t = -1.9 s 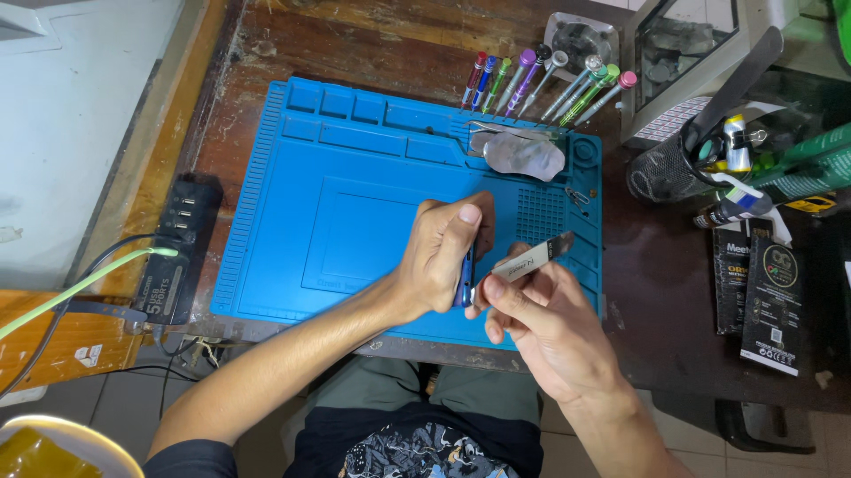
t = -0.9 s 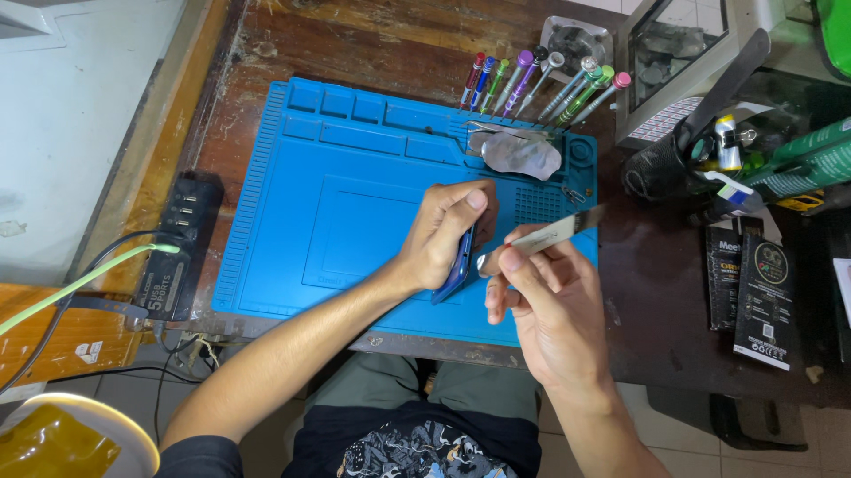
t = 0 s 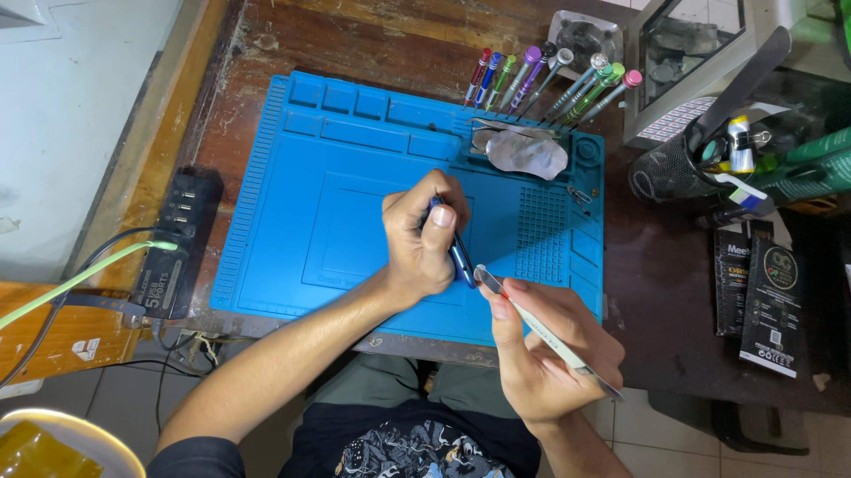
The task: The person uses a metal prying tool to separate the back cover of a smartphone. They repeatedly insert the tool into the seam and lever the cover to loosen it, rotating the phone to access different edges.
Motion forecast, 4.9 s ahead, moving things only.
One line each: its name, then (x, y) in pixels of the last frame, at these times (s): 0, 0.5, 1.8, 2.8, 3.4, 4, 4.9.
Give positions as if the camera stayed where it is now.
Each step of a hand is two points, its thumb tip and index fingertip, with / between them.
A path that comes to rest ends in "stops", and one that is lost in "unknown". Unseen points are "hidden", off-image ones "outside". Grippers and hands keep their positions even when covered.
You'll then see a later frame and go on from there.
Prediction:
blue smartphone: (456, 248) (472, 248) (464, 234) (462, 232) (465, 225) (436, 214) (436, 198)
flat metal prying tool: (548, 335) (580, 304) (544, 308) (534, 306) (491, 308) (519, 252) (464, 275)
left hand: (445, 206)/(454, 225) (462, 214)/(461, 227) (440, 177)/(446, 203) (431, 173)/(454, 204) (428, 161)/(451, 197) (390, 142)/(431, 185) (391, 135)/(431, 177)
right hand: (499, 298)/(515, 290) (513, 279)/(515, 273) (501, 267)/(508, 261) (489, 264)/(495, 261) (476, 262)/(487, 267) (470, 224)/(473, 218) (446, 227)/(454, 230)

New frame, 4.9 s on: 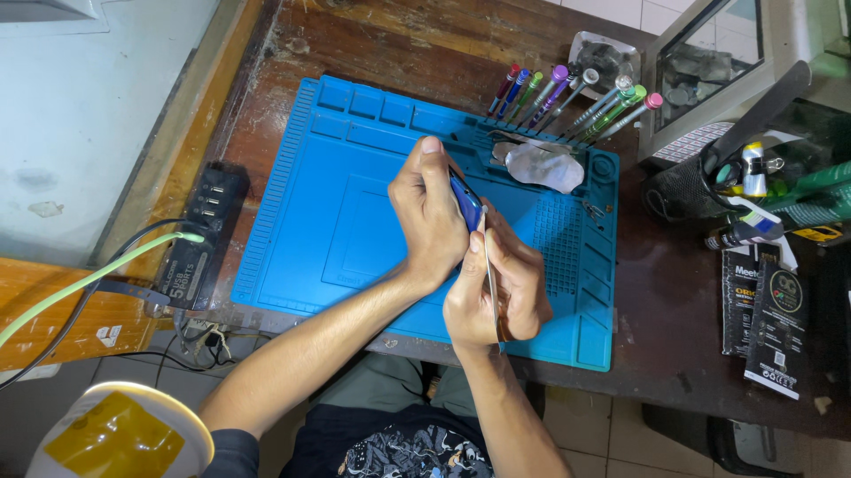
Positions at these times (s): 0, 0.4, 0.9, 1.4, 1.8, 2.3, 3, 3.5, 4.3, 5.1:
flat metal prying tool: (492, 281) (506, 254) (515, 249) (539, 239) (488, 258) (560, 210) (546, 166) (549, 169) (524, 166) (523, 179)
left hand: (425, 143)/(460, 185) (411, 132)/(447, 182) (402, 131)/(451, 182) (434, 134)/(457, 191) (421, 125)/(453, 183) (439, 115)/(464, 182) (470, 127)/(482, 194) (464, 131)/(473, 195) (457, 127)/(471, 191) (464, 134)/(481, 174)
right hand: (476, 234)/(484, 237) (478, 215)/(485, 215) (465, 208)/(471, 202) (495, 205)/(503, 201) (475, 187)/(473, 182) (522, 186)/(520, 183) (514, 188)/(508, 177) (507, 187)/(503, 177) (481, 193)/(480, 189) (483, 195)/(482, 193)

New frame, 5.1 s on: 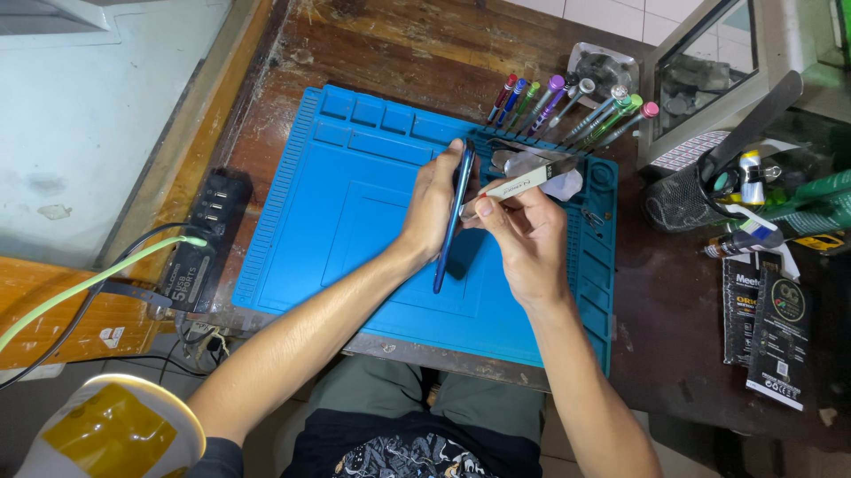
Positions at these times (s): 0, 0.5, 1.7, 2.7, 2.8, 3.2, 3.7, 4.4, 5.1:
flat metal prying tool: (519, 185) (514, 187) (513, 195) (511, 196) (515, 193) (523, 189) (510, 207) (500, 217) (509, 230)
left hand: (462, 141)/(479, 180) (455, 143)/(472, 187) (464, 152)/(482, 189) (457, 154)/(477, 200) (455, 158)/(475, 195) (465, 160)/(477, 182) (458, 158)/(473, 178) stops
right hand: (479, 200)/(479, 199) (473, 203)/(471, 201) (478, 211)/(476, 207) (473, 214)/(471, 213) (477, 212)/(474, 211) (482, 212)/(479, 206) (474, 222)/(470, 219) (464, 233)/(459, 232) (466, 241)/(464, 239)

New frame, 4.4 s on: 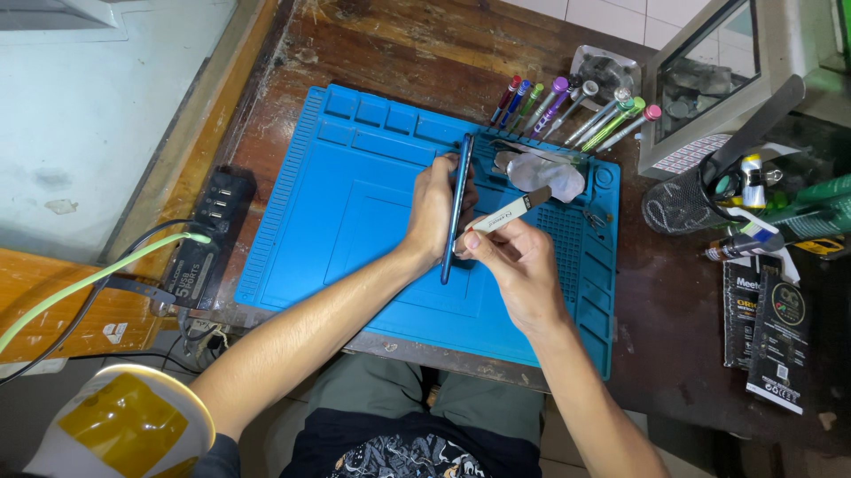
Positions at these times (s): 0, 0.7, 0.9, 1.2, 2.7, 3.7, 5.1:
blue smartphone: (456, 210) (456, 209) (458, 206) (472, 201) (467, 200) (473, 204) (522, 212)
flat metal prying tool: (503, 216) (512, 230) (514, 223) (515, 211) (524, 228) (514, 232) (537, 249)
left hand: (459, 157)/(475, 177) (456, 156)/(472, 178) (450, 157)/(469, 176) (465, 158)/(480, 176) (461, 154)/(480, 173) (466, 155)/(482, 179) (506, 199)/(494, 198)
right hand: (467, 232)/(462, 231) (469, 239)/(467, 238) (474, 234)/(475, 232) (480, 230)/(476, 222) (479, 239)/(476, 236) (475, 247)/(473, 246) (581, 195)/(581, 170)

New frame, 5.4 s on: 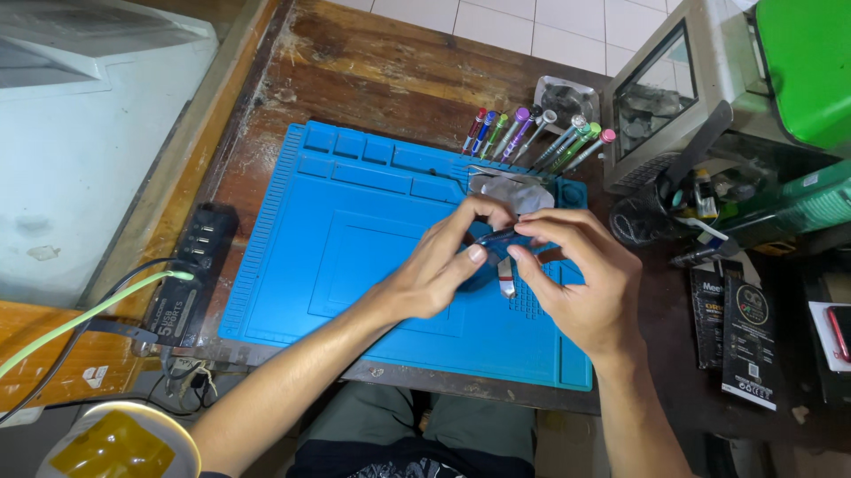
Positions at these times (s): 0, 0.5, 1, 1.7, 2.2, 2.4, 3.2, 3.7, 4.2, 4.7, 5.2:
blue smartphone: (491, 252) (482, 282) (480, 262) (434, 236) (441, 238) (444, 240) (438, 265) (436, 271) (437, 261) (442, 255) (444, 251)
left hand: (488, 249)/(505, 230) (477, 289)/(524, 234) (480, 270)/(510, 218) (438, 173)/(428, 161) (451, 190)/(421, 165) (457, 197)/(420, 167) (467, 199)/(452, 205) (468, 205)/(459, 218) (467, 202)/(460, 223) (463, 204)/(457, 226) (458, 202)/(456, 226)
right hand: (512, 244)/(516, 226) (465, 315)/(506, 260) (467, 281)/(498, 237) (484, 267)/(500, 251) (467, 292)/(457, 282) (470, 296)/(460, 285) (453, 300)/(445, 299) (442, 310)/(432, 294) (400, 325)/(436, 305) (399, 310)/(430, 316) (396, 303)/(424, 317)

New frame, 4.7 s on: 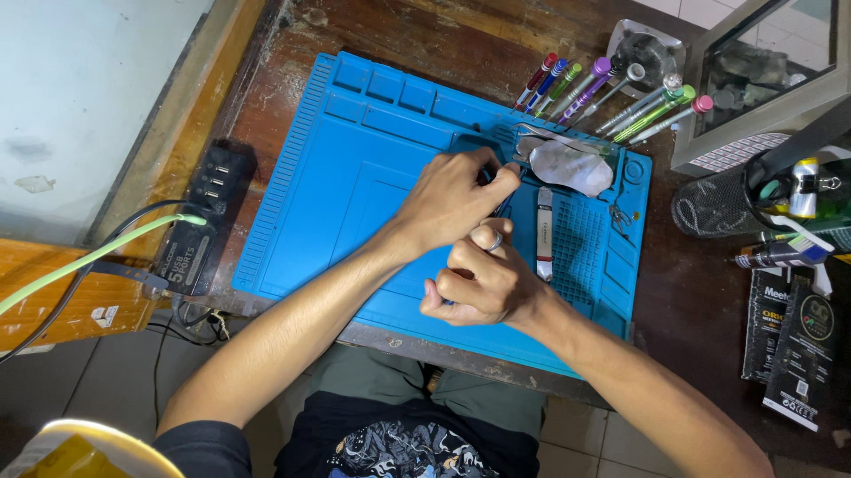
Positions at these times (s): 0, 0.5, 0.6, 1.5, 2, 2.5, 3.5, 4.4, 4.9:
blue smartphone: (481, 226) (484, 220) (486, 220) (467, 211) (503, 203) (499, 222) (510, 220) (465, 262) (465, 263)
left hand: (514, 169)/(501, 193) (509, 165)/(498, 193) (510, 166)/(498, 195) (486, 144)/(495, 147) (519, 219)/(535, 134) (518, 203)/(501, 208) (505, 269)/(516, 184) (453, 292)/(477, 261) (450, 290)/(479, 254)
right hand: (427, 282)/(459, 292) (424, 274)/(453, 292) (425, 273)/(451, 292) (449, 284)/(470, 272) (474, 257)/(496, 177) (488, 215)/(507, 181) (557, 194)/(556, 205) (490, 253)/(521, 253) (493, 253)/(521, 252)

